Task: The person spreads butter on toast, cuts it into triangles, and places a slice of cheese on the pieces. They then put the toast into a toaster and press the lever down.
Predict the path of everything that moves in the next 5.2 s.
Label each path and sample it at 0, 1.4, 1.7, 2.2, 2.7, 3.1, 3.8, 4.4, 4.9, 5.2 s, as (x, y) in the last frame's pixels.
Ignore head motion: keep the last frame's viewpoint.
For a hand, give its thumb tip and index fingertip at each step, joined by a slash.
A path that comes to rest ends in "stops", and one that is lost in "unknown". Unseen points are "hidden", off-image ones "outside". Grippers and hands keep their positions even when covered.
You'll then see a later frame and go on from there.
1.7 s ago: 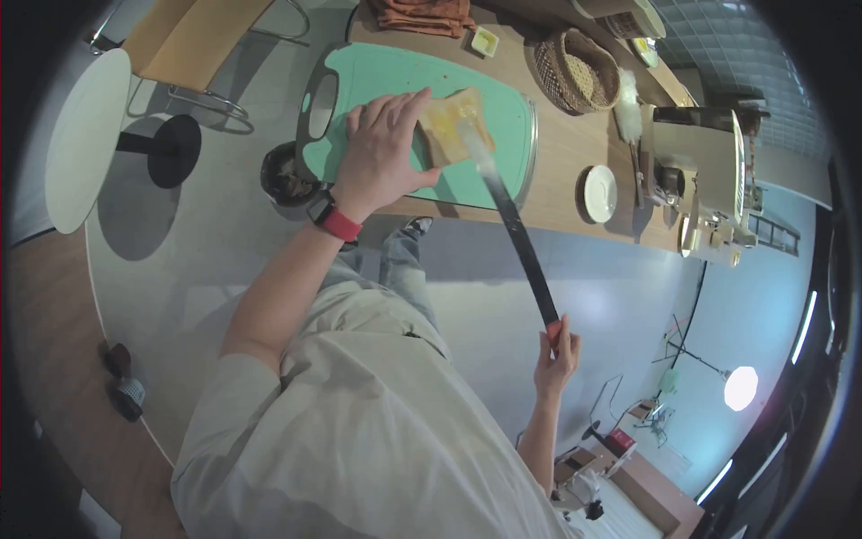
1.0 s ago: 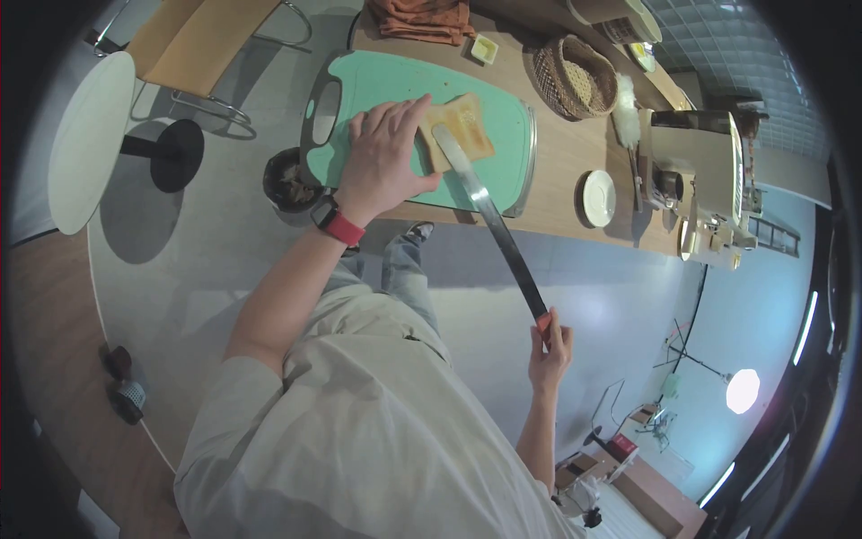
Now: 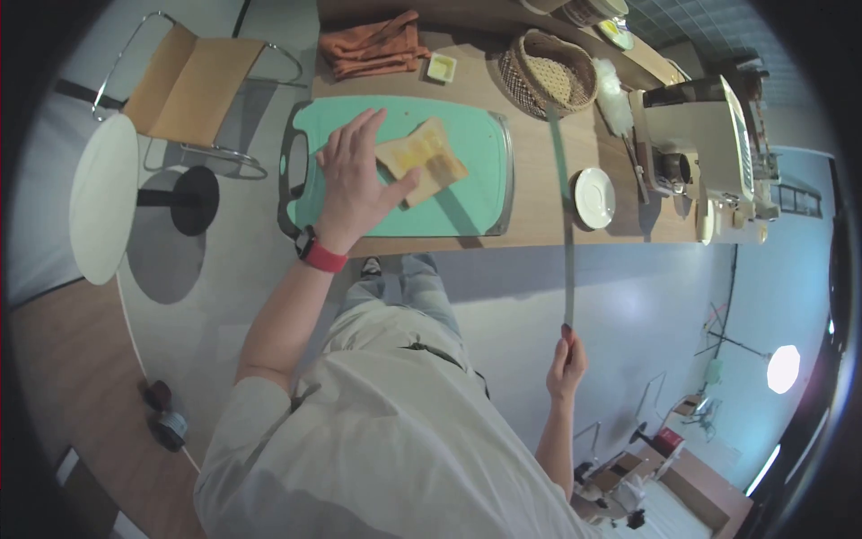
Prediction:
long serrated knife with orange handle: (568, 234) (568, 151) (569, 150) (563, 155) (563, 157) (557, 172) (542, 172) (539, 171) (533, 159) (540, 159)
small white butter tub: (440, 67) (506, 48) (516, 46) (515, 44) (520, 37) (526, 49) (510, 50) (527, 45) (526, 26) (546, 24)
left hand: (424, 174)/(388, 118) (483, 62)/(503, 24) (490, 62)/(519, 27) (490, 61)/(517, 23) (502, 53)/outside (509, 59)/(517, 11) (495, 58)/(500, 19) (515, 49)/(517, 15) (509, 40)/outside (527, 34)/outside
right hand: (564, 342)/(560, 340) (645, 224)/(638, 240) (648, 218)/(647, 236) (643, 220)/(639, 238) (648, 224)/(645, 241) (644, 230)/(637, 248) (638, 234)/(627, 257) stops

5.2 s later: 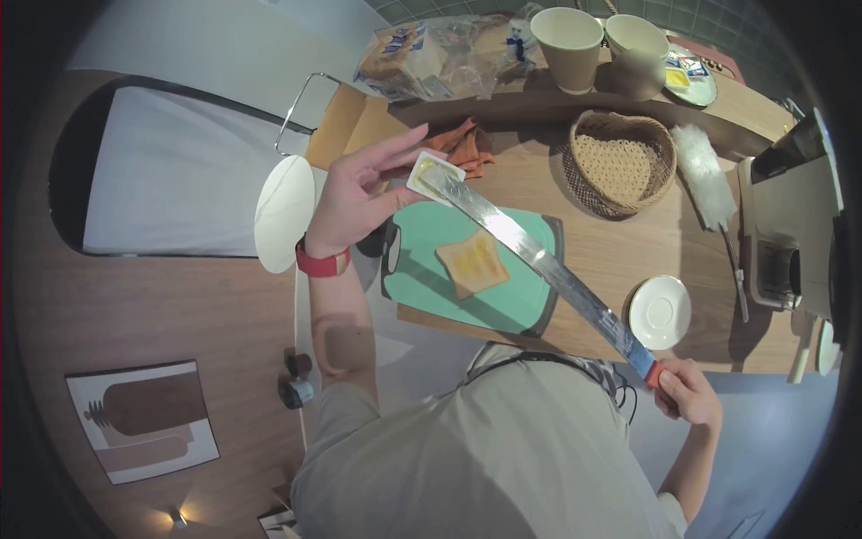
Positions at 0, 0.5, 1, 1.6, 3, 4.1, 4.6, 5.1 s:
long serrated knife with orange handle: (558, 275) (562, 283) (556, 287) (550, 291) (578, 292) (540, 309) stops
small white butter tub: (435, 178) (419, 199) (424, 196) (426, 195) (419, 208) (400, 217) (399, 226) (402, 224)
left hand: (427, 193)/(427, 129) (405, 201)/(432, 161) (414, 200)/(441, 160) (415, 205)/(429, 160) (412, 214)/(427, 176) (396, 231)/(411, 186) (398, 241)/(415, 205) (400, 240)/(409, 200)
right hand: (661, 370)/(653, 394) (667, 369)/(665, 387) (659, 375)/(661, 394) (645, 375)/(631, 402) (702, 371)/(694, 381) (660, 381)/(643, 406) stops

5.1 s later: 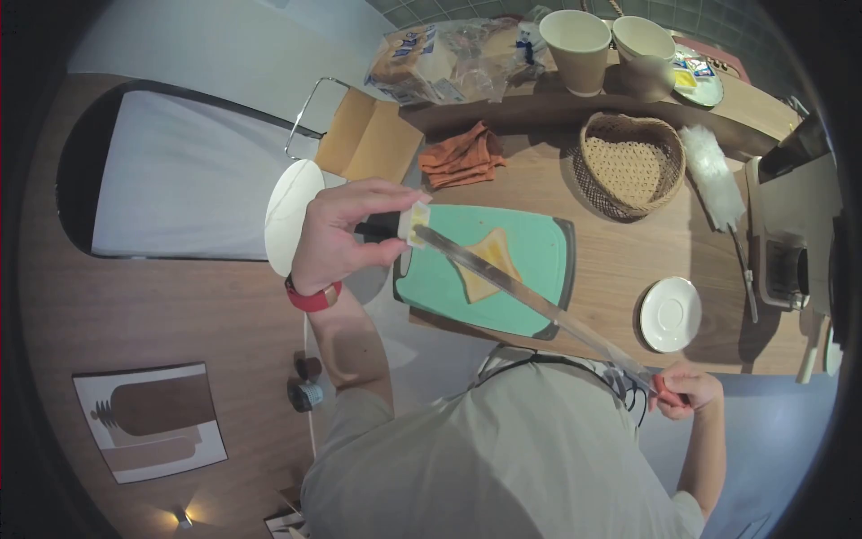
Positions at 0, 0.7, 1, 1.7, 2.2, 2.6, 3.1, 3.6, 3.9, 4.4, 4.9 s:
long serrated knife with orange handle: (551, 310) (611, 244) (630, 242) (617, 314) (601, 355) (574, 352) (568, 344) (587, 350) (564, 343) (573, 346) (600, 351)
small white butter tub: (416, 225) (495, 176) (518, 179) (514, 190) stops
slice of toast: (485, 265) (485, 265) (485, 265) (458, 262) (465, 275) (478, 275) stops
left hand: (415, 241)/(424, 201) (496, 190)/(496, 152) (511, 196)/(516, 160) (480, 303)/(458, 242) (454, 292)/(466, 242) (467, 309)/(461, 234) (459, 299)/(466, 236) (456, 294)/(470, 239) (453, 296)/(465, 240) (452, 293)/(464, 240) (449, 291)/(463, 240)
right hand: (665, 384)/(649, 408) (668, 360)/(654, 383) (666, 369)/(655, 383) (614, 422)/(617, 427) (633, 450)/(638, 448) (623, 420)/(638, 423) (627, 408)/(644, 410) (645, 424)/(662, 418) (619, 417)/(642, 410) (627, 421)/(648, 413) (644, 431)/(664, 419)

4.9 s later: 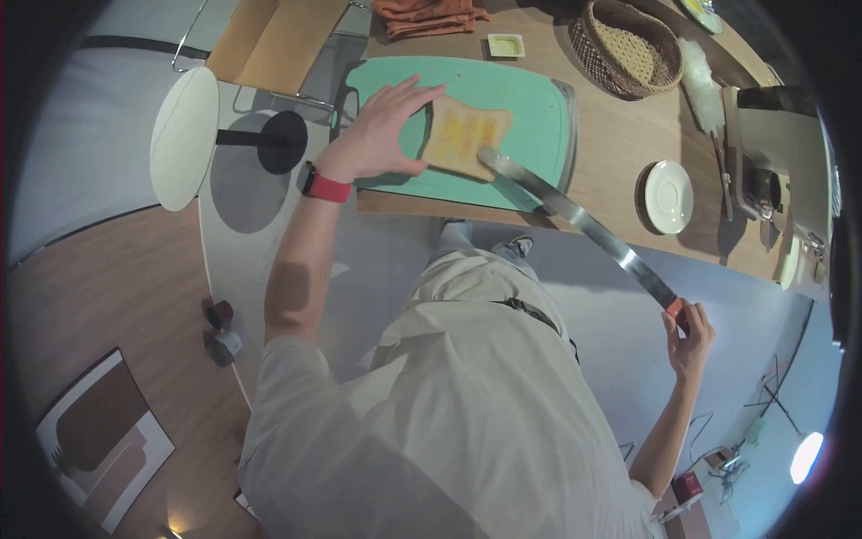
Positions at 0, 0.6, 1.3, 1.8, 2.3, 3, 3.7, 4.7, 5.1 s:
long serrated knife with orange handle: (598, 233) (592, 229) (595, 220) (586, 223) (566, 208) (578, 214) (560, 210) (593, 242) (619, 229)
left hand: (421, 159)/(446, 91) (420, 158)/(445, 91) (420, 159)/(444, 91) (420, 159)/(443, 93) (418, 159)/(443, 82) (418, 156)/(440, 80) (418, 156)/(437, 81) (454, 121)/(467, 43) (500, 58)/(520, 18)
right hand: (663, 316)/(674, 303) (664, 312)/(676, 296) (652, 315)/(665, 304) (641, 316)/(653, 308) (632, 294)/(645, 287) (643, 300)/(655, 294) (628, 298)/(637, 295) (617, 345)/(619, 357) (599, 354)/(573, 361)

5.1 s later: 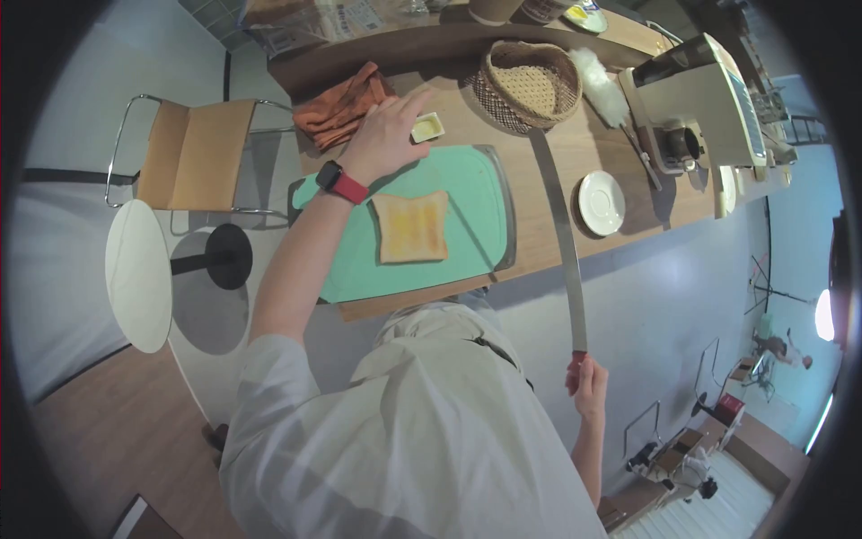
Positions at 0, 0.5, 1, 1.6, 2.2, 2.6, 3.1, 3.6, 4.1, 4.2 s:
long serrated knife with orange handle: (567, 251) (548, 244) (528, 243) (522, 249) (522, 252) (522, 253) (512, 250) (531, 232) (509, 272) (509, 275)
small white butter tub: (426, 128) (436, 120) (435, 123) (436, 131) (429, 121) (423, 112) (409, 105) (371, 120) (351, 177) (352, 182)
left hand: (424, 144)/(432, 98) (423, 134)/(438, 85) (422, 136)/(438, 85) (423, 146)/(427, 77) (416, 133)/(431, 87) (403, 124)/(426, 96) (397, 117)/(406, 86) (370, 142)/(347, 71) (340, 193)/(350, 114) (338, 199)/(351, 121)
right hand: (589, 358)/(570, 371) (584, 365)/(570, 384) (583, 363)/(576, 395) (579, 371)/(570, 399) (576, 373)/(566, 404) (573, 378)/(562, 413) (574, 376)/(564, 414) (589, 376)/(575, 399) (610, 374)/(617, 390) (611, 377)/(618, 391)

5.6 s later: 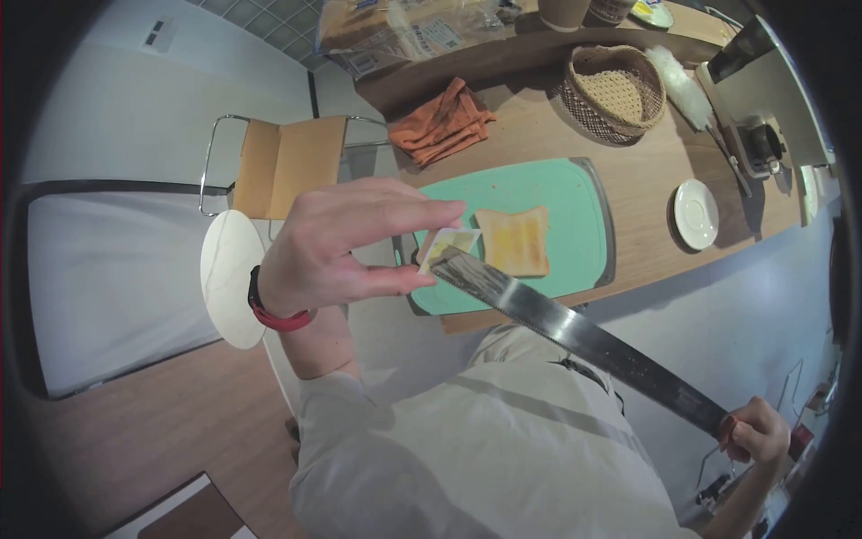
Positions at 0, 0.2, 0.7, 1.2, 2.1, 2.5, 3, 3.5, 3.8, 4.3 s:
long serrated knife with orange handle: (606, 350) (603, 352) (633, 302) (648, 246) (624, 286) (616, 316) (629, 302) (627, 307) (653, 299) (635, 183)
small white butter tub: (448, 249) (450, 255) (418, 225) (366, 263) hidden hidden hidden hidden hidden hidden
left hand: (439, 269)/(460, 214) (440, 280)/(458, 222) (416, 249)/(411, 178) (366, 266)/(351, 263) (419, 249)/(401, 221) (497, 278)/(491, 208) (494, 274)/(487, 207) (491, 277)/(485, 208) stops
right hand: (720, 416)/(713, 443) (727, 427)/(718, 451) (701, 412)/(686, 437) (673, 364)/(660, 396) (668, 366)/(676, 376) (674, 374)/(682, 373) (701, 359)/(707, 352) (702, 353)/(710, 345) (710, 351)/(717, 349) (685, 285)/(692, 291)

